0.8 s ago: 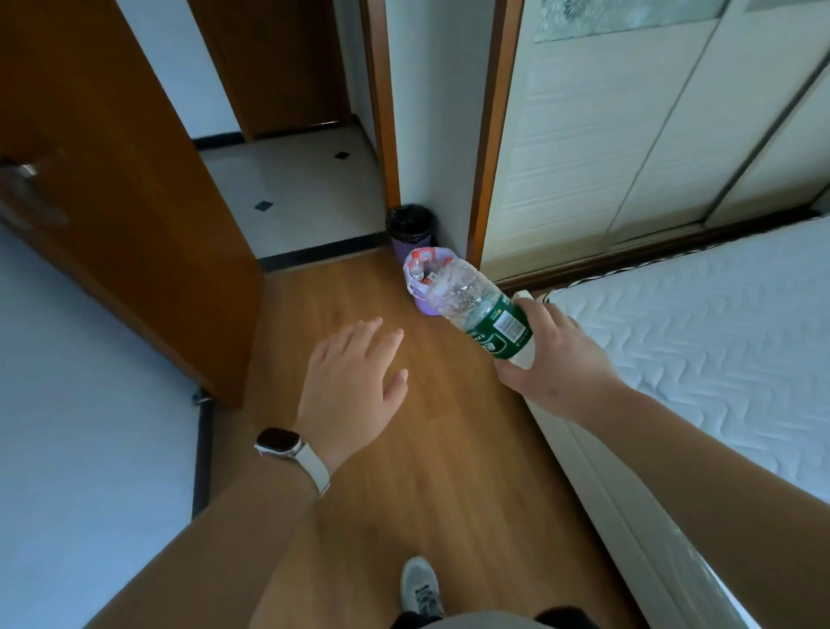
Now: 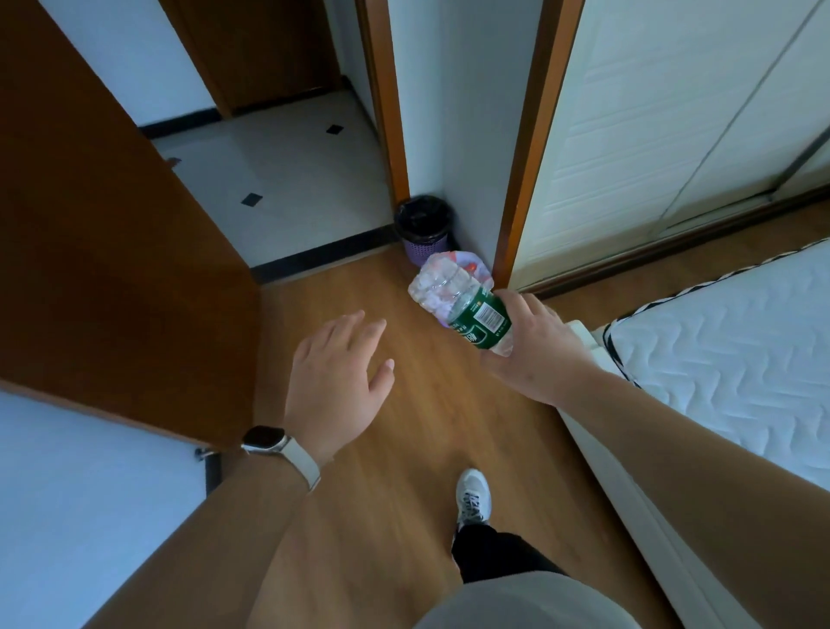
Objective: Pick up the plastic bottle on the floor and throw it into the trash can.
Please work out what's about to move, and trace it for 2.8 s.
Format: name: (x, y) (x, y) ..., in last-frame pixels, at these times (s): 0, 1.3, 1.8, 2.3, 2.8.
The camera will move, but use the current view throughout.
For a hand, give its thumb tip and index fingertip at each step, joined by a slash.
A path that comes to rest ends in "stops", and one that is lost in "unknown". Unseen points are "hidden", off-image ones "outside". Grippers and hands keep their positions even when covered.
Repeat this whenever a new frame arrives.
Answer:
clear plastic bottle with green label: (464, 305) (405, 168) (444, 225) (449, 263) (439, 243)
left hand: (389, 361)/(378, 323) (353, 182)/(359, 173) (408, 229)/(412, 221) (425, 268)/(427, 261) (419, 244)/(423, 236)
right hand: (474, 350)/(495, 289) (402, 187)/(423, 167) (439, 238)/(457, 228) (445, 275)/(461, 265) (438, 249)/(448, 243)

